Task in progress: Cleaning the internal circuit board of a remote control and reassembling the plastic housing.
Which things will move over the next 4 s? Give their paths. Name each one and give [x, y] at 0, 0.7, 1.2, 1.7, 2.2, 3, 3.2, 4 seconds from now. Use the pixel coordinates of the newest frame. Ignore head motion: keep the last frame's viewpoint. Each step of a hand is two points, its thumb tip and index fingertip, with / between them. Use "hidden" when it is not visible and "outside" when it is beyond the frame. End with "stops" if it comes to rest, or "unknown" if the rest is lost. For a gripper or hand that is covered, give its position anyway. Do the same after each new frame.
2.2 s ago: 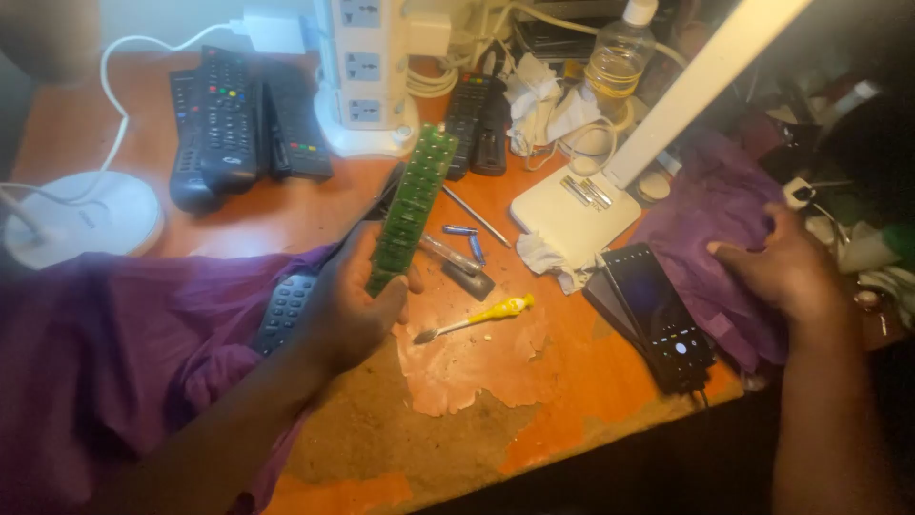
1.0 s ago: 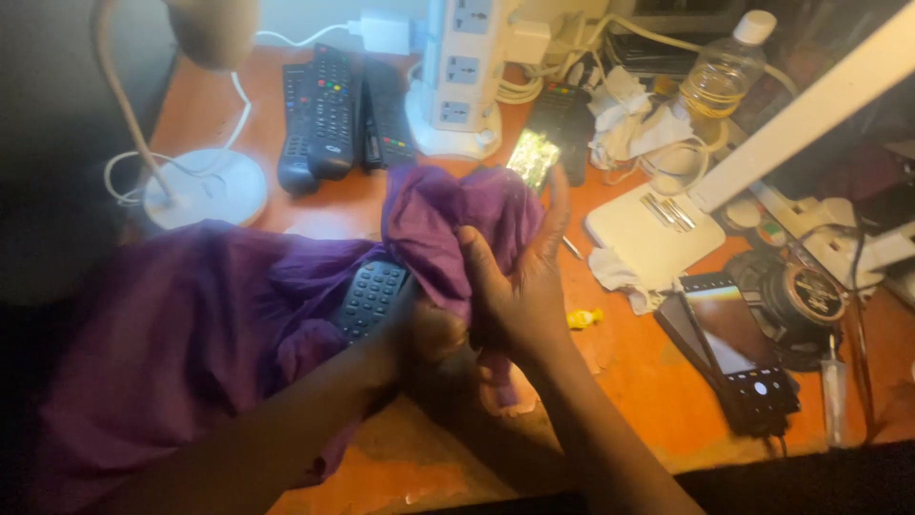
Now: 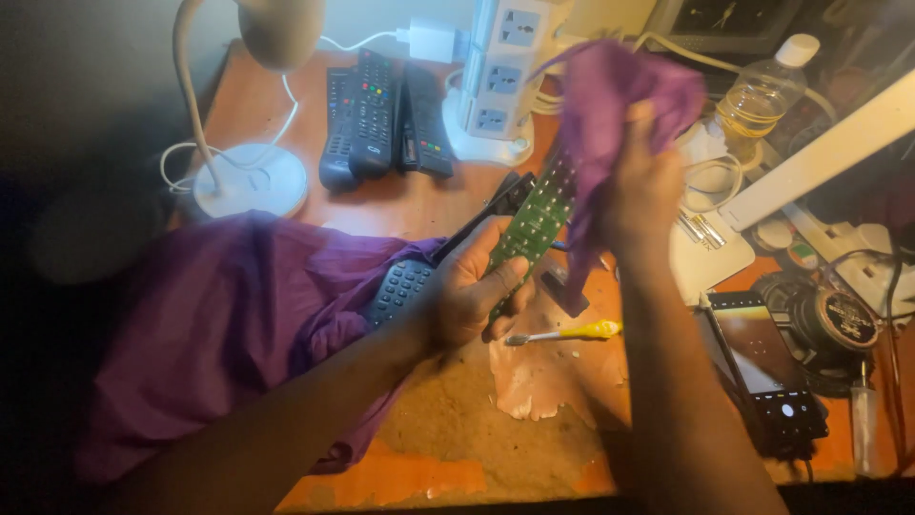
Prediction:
green circuit board: [535, 226] [520, 199] [511, 220] [513, 234] [505, 233] [516, 241] [520, 242] [519, 235]
small purple cloth: [618, 122] [625, 174] [572, 194] [550, 189] [534, 195] [563, 225] [574, 224] [606, 199]
left hand: [525, 259]/[538, 238] [508, 247]/[519, 226] [504, 283]/[525, 217] [510, 284]/[521, 197] [503, 282]/[514, 198] [518, 267]/[538, 227] [522, 269]/[543, 232] [515, 255]/[533, 219]
right hand: [661, 100]/[641, 154] [632, 180]/[620, 167] [576, 178]/[570, 158] [548, 184]/[547, 178] [541, 194]/[537, 189] [562, 178]/[550, 197] [584, 168]/[567, 214] [620, 168]/[638, 152]

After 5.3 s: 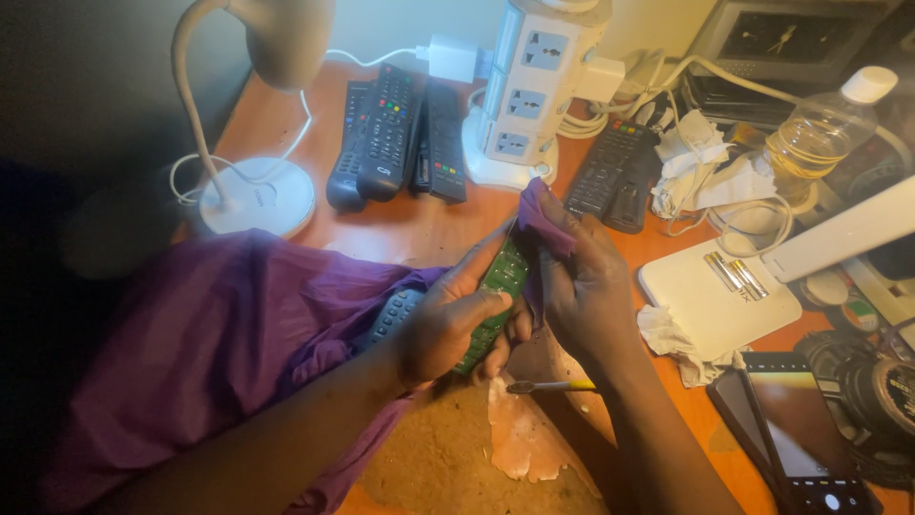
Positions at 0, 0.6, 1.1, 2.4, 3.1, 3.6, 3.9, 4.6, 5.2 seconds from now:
green circuit board: [502, 282] [486, 246] [453, 202] [437, 200] [444, 213] [439, 204] [434, 201] [441, 202] [439, 206]
small purple cloth: [542, 229] [502, 241] [454, 292] [494, 310] [485, 312] [520, 312] [483, 367] [468, 370] [468, 371]
left hand: [507, 298]/[526, 226] [472, 232]/[513, 274] [445, 201]/[487, 228] [408, 194]/[466, 192] [417, 206]/[463, 232] [412, 202]/[473, 191] [408, 202]/[472, 190] [418, 210]/[470, 230] [415, 208]/[467, 241]
right hand: [551, 238]/[547, 189] [497, 270]/[508, 210] [469, 317]/[444, 288] [510, 283]/[502, 285] [471, 283]/[487, 282] [532, 258]/[518, 239] [467, 320]/[462, 325] [452, 323]/[462, 342] [457, 316]/[462, 338]

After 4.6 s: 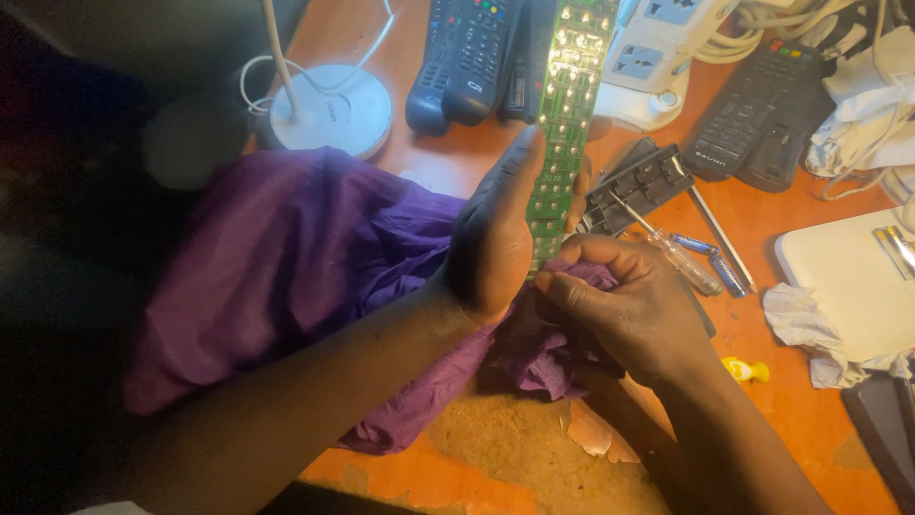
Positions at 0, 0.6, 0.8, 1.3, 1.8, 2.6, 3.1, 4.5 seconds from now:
green circuit board: [563, 122] [560, 127] [561, 126] [561, 127] [559, 128] [556, 134] [558, 136] [595, 166]
small purple cloth: [555, 332] [556, 333] [554, 334] [554, 335] [555, 334] [574, 333] [575, 335] [625, 320]
left hand: [534, 130]/[592, 164] [529, 127]/[587, 177] [531, 129]/[600, 142] [528, 130]/[600, 136] [529, 128]/[604, 125] [528, 123]/[604, 121] [533, 123]/[592, 181] [566, 149]/[639, 165]
right hand: [542, 276]/[552, 299] [549, 269]/[553, 295] [545, 272]/[554, 300] [543, 271]/[549, 291] [540, 273]/[547, 296] [561, 270]/[558, 284] [564, 270]/[558, 284] [665, 192]/[641, 255]

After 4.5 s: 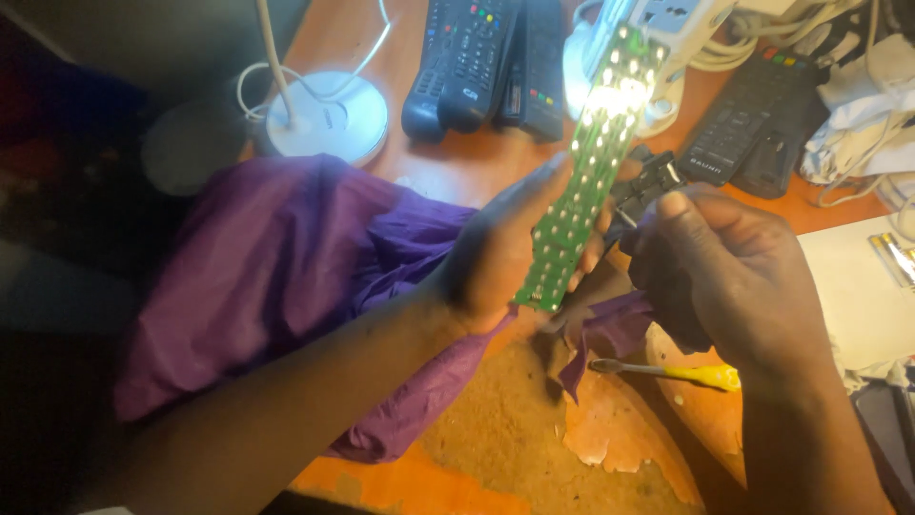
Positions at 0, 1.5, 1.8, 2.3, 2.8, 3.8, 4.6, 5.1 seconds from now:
green circuit board: [592, 172] [627, 204] [627, 207] [628, 207] [602, 235] [614, 253] [617, 258] [618, 264]
small purple cloth: [622, 326] [655, 293] [658, 294] [660, 293] [671, 286] [685, 292] [692, 298] [687, 299]
left hand: [562, 155]/[636, 170] [593, 194]/[625, 244] [593, 195]/[631, 234] [590, 196]/[625, 230] [604, 221]/[616, 271] [632, 257]/[655, 293] [635, 279]/[606, 296] [622, 278]/[623, 267]
right hand: [662, 198]/[638, 261] [651, 214]/[665, 213] [652, 213]/[665, 216] [652, 213]/[667, 216] [692, 189]/[708, 154] [718, 188]/[683, 193] [713, 210]/[708, 209] [698, 213]/[701, 222]

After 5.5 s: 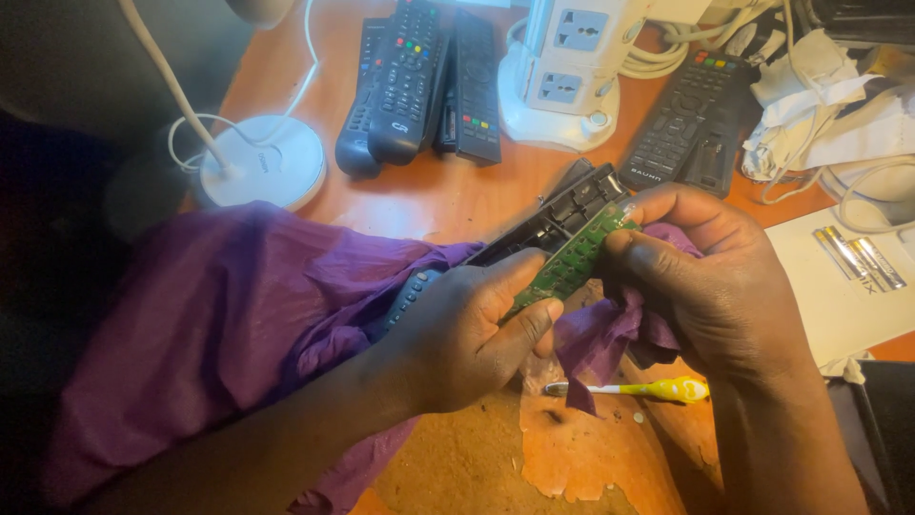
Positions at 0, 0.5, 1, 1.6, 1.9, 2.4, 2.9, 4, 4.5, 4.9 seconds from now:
small purple cloth: [618, 320] [618, 318] [617, 322] [610, 325] [608, 324] [606, 321] [600, 321] [598, 318] [660, 244] [673, 222]
left hand: [551, 304]/[539, 315] [553, 305]/[530, 326] [549, 306]/[533, 318] [560, 307]/[548, 325] [560, 308]/[550, 321] [553, 307]/[528, 326] [557, 304]/[540, 327] [558, 300]/[551, 308] [545, 281]/[570, 274] [550, 310]/[566, 276]
right hand: [612, 237]/[624, 235] [623, 233]/[627, 223] [609, 229]/[622, 230] [600, 244]/[616, 229] [608, 232]/[614, 233] [623, 230]/[628, 233] [602, 238]/[617, 225] [619, 228]/[617, 229] [693, 199]/[705, 155] [638, 191]/[673, 149]

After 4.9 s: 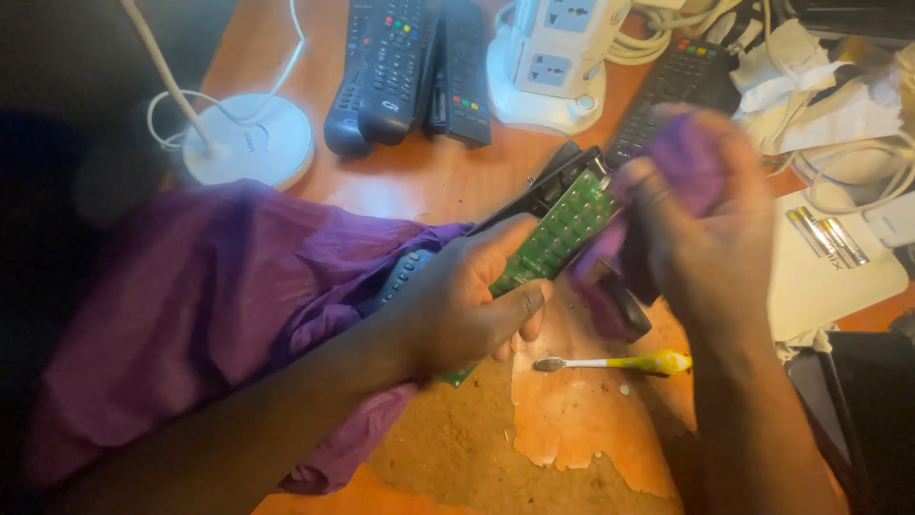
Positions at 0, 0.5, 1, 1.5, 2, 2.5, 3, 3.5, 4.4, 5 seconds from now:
green circuit board: [529, 269] [456, 213] [444, 196] [677, 110] [774, 139] outside [677, 108] [677, 114] [659, 125] [683, 112]
small purple cloth: [669, 193] [879, 163] [837, 214] stops
black plastic remote housing shell: [540, 200] [540, 200] [540, 200] [536, 208] [530, 210] [537, 139] [534, 113] [532, 124] [537, 131] [522, 111]
left hand: [546, 287]/[561, 255] [477, 167]/[472, 203] [481, 174]/[466, 158] [519, 251]/[504, 184] [516, 266]/[503, 193] [504, 232]/[500, 176] [508, 235]/[504, 204] [460, 147]/[523, 206] [516, 229]/[547, 166] [512, 226]/[528, 144]
right hand: [630, 170]/[664, 129] [821, 149]/outside [589, 209]/[582, 197] [660, 207]/[657, 173] [756, 212]/[750, 191] [811, 153]/outside [652, 173]/[608, 140] [599, 191]/[622, 138] [641, 197]/[602, 125] [624, 206]/[643, 134]

